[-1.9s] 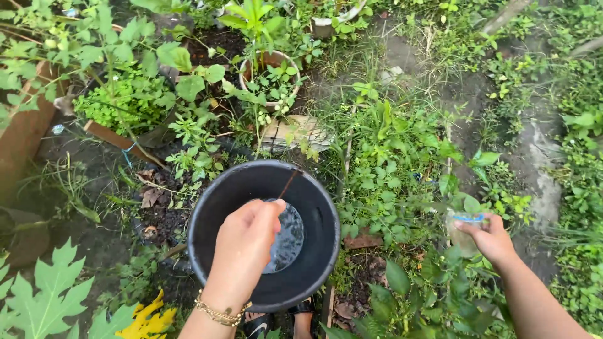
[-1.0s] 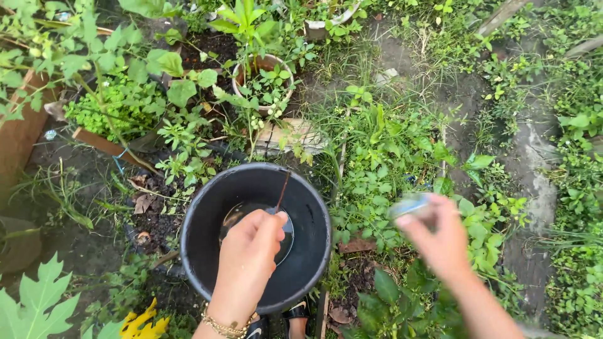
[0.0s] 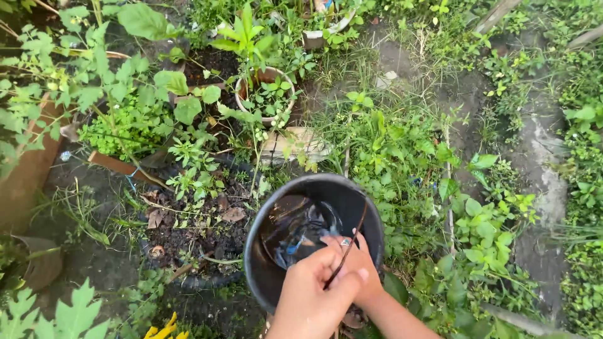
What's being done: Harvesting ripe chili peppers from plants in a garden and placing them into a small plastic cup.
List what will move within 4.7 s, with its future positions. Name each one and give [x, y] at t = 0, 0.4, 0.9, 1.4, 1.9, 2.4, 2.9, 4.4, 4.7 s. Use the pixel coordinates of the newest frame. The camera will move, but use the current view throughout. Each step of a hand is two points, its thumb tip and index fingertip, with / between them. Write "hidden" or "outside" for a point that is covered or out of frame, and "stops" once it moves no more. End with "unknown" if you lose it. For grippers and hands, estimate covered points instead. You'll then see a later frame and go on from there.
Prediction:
black plastic bucket: [313, 245] [287, 229] [295, 227] [290, 230] [280, 196] [277, 187] [301, 187] [309, 206] [308, 220]
clear plastic cup with blue lid remnant: [309, 247] [308, 241] [307, 236] [363, 211] [419, 187] [441, 148] [392, 183] hidden [274, 279]
left hand: [361, 276]/[355, 280] [333, 238]/[330, 251] [352, 239]/[343, 244] [324, 217]/[318, 239] [308, 191]/[301, 213] [304, 182]/[294, 201] [342, 220]/[350, 217] [348, 188]/[331, 215] [372, 227]/[347, 241]
right hand: [322, 268]/[325, 243] [313, 242]/[314, 231] [320, 244]/[311, 219] [302, 249]/[289, 250] [423, 202]/[426, 196] [442, 152]/[461, 159] [396, 198]/[396, 193] [303, 242]/[303, 241] [290, 251]/[289, 247]

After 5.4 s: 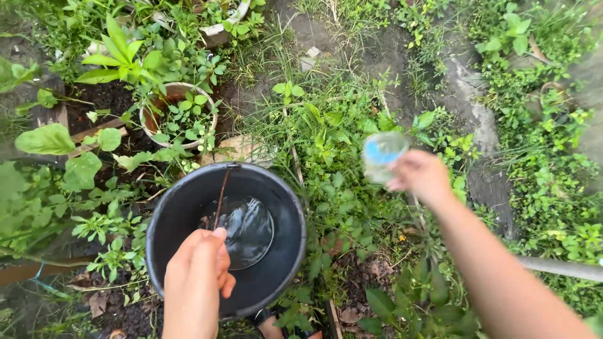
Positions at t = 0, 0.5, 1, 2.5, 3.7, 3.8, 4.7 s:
black plastic bucket: [227, 240] [217, 270] [231, 261] [269, 283] [255, 289] [251, 286] [265, 282]
clear plastic cup with blue lid remnant: [384, 157] [424, 135] [416, 139] [287, 286] [418, 197] [398, 207] hidden
left hand: [218, 232]/[220, 256] [203, 257]/[205, 278] [235, 250]/[235, 272] [274, 271]/[275, 291] [264, 273]/[264, 292] [265, 272]/[265, 293] [345, 249]/[339, 259]
right hand: [393, 167]/[389, 164] [429, 133]/[438, 128] [422, 139]/[436, 137] [301, 274]/[290, 265] [427, 207]/[435, 200] [407, 212]/[412, 203] [271, 284]/[265, 270]

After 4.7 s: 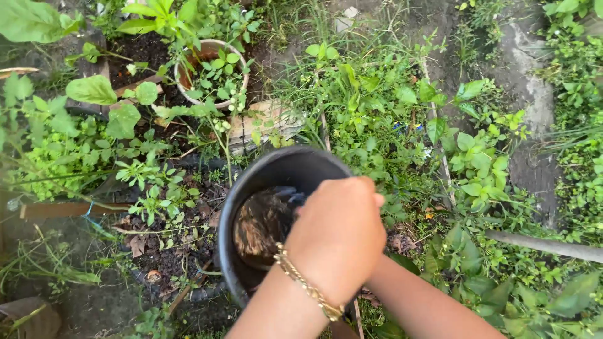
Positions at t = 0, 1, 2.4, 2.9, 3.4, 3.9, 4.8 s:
black plastic bucket: [292, 231] [238, 231] [309, 230] [334, 248] [293, 262] [213, 234] [282, 166]
clear plastic cup with blue lid remnant: hidden [420, 121] [382, 241] [359, 250] [335, 259] [382, 197] [437, 205]
left hand: [377, 205]/[370, 215] [249, 215]/[255, 220] [332, 221]/[336, 228] [368, 235]/[371, 241] [299, 232]/[310, 244] [215, 201]/[223, 209] [292, 145]/[285, 156]
right hand: [294, 241]/[289, 227] [440, 122]/[434, 115] [403, 240]/[404, 238] [372, 258]/[375, 242] [359, 257]/[357, 247] [394, 210]/[389, 199] [443, 219]/[442, 208]

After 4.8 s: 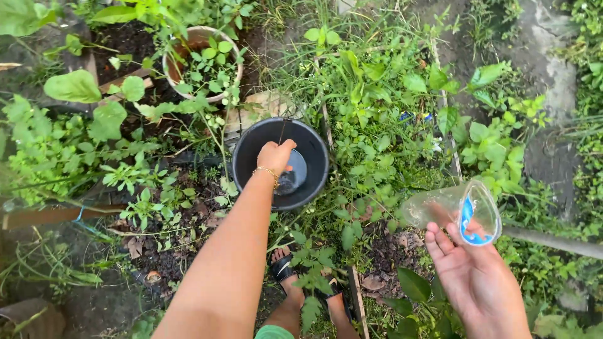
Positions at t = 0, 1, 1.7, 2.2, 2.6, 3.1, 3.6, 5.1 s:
clear plastic cup with blue lid remnant: [452, 212] [413, 264] [354, 291] outside outside outside hidden hidden
left hand: [290, 142]/[283, 153] [253, 144]/[245, 148] [288, 189]/[290, 186] outside outside outside unknown
right hand: [460, 228]/[459, 214] [433, 285]/[421, 258] [347, 316]/[365, 273] outside outside outside unknown

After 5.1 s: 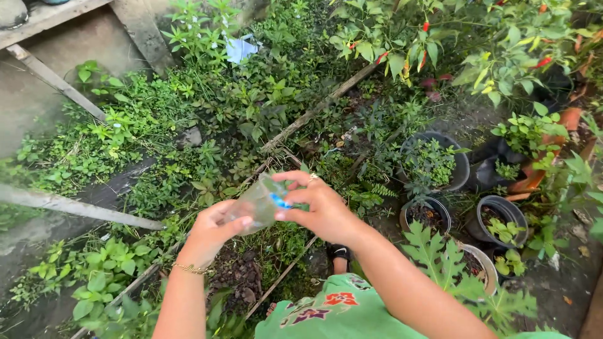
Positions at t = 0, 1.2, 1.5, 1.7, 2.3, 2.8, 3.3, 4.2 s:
clear plastic cup with blue lid remnant: [258, 203] [275, 104] [279, 98] [283, 105] [342, 71] [368, 73] [350, 89] [376, 66]
left hand: [249, 223]/[252, 210] [282, 124]/[285, 105] [281, 117]/[282, 94] [286, 118]/[269, 103] [348, 80]/[350, 86] [378, 79]/[373, 85] [361, 94]/[356, 101] [383, 72]/[378, 78]
right hand: [280, 220]/[285, 213] [403, 156]/[402, 145] [412, 163]/[410, 151] [420, 162]/[419, 152] [470, 86]/[468, 78] [417, 36]/[419, 32] [406, 28]/[406, 32] [414, 33]/[412, 39]

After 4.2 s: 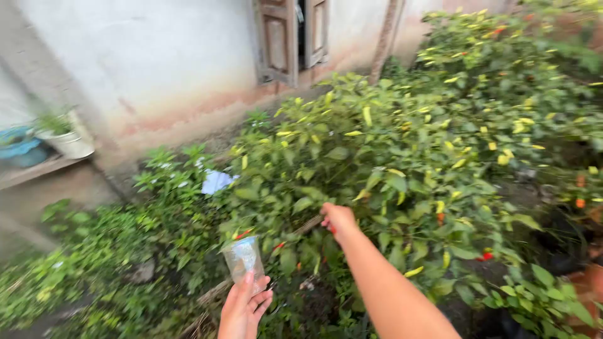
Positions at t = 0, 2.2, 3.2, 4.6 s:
clear plastic cup with blue lid remnant: [245, 263] [253, 241] [254, 225] [227, 237]
left hand: [246, 277]/[255, 273] [254, 253]/[258, 249] [258, 235]/[263, 236] [232, 249]/[239, 251]
right hand: [323, 207]/[323, 212] [310, 205]/[308, 214] [341, 228]/[310, 139] [350, 217]/[342, 188]

